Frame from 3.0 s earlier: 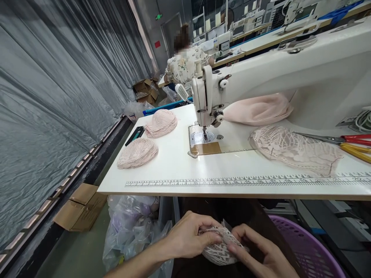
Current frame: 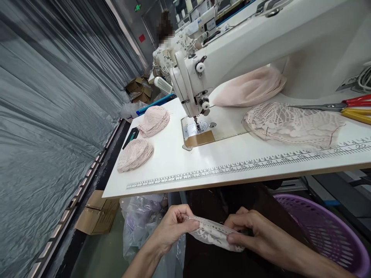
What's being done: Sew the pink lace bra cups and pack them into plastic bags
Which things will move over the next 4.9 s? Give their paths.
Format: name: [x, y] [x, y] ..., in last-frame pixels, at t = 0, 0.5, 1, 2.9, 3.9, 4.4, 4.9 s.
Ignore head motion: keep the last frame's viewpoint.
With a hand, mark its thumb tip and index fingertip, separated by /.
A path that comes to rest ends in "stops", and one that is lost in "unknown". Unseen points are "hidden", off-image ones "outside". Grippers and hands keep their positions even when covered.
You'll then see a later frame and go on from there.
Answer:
pink lace bra cup: [214, 234] [226, 246] [220, 235] [179, 138] [178, 133] [175, 129] [178, 134]
left hand: [204, 223]/[193, 225] [219, 246]/[210, 239] [221, 236]/[219, 230] [194, 134]/[193, 134] [196, 132]/[197, 135] [201, 128]/[198, 133] [204, 138]/[198, 138]
right hand: [225, 236]/[229, 244] [235, 267]/[235, 253] [219, 227]/[230, 236] unknown

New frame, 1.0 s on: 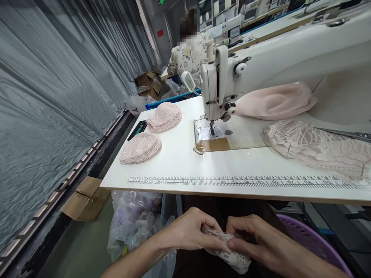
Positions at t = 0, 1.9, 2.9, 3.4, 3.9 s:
pink lace bra cup: [227, 249] [191, 139] [190, 133] [189, 128] [189, 135]
left hand: [230, 250]/[225, 242] [207, 137]/[206, 137] [211, 136]/[211, 139] [219, 132]/[213, 137] [217, 144]/[210, 142]

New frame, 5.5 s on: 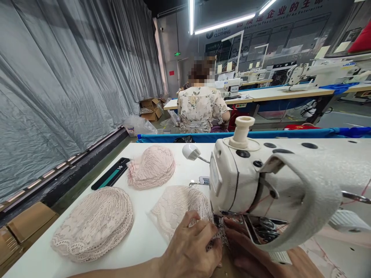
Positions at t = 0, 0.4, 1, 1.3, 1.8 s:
left hand: [222, 248]/[219, 243] [224, 250]/[219, 244] [225, 245]/[218, 247] [227, 251]/[216, 248] [231, 253]/[220, 247]

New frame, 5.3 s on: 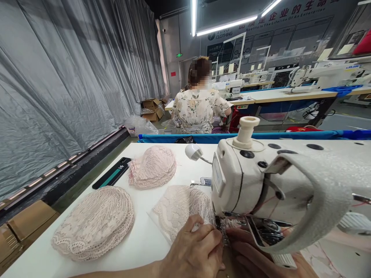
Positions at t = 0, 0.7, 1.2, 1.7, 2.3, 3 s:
left hand: [229, 252]/[224, 246] [226, 245]/[221, 251] [228, 254]/[223, 244] [227, 251]/[225, 246] [226, 248]/[228, 245] [222, 245]/[225, 247]

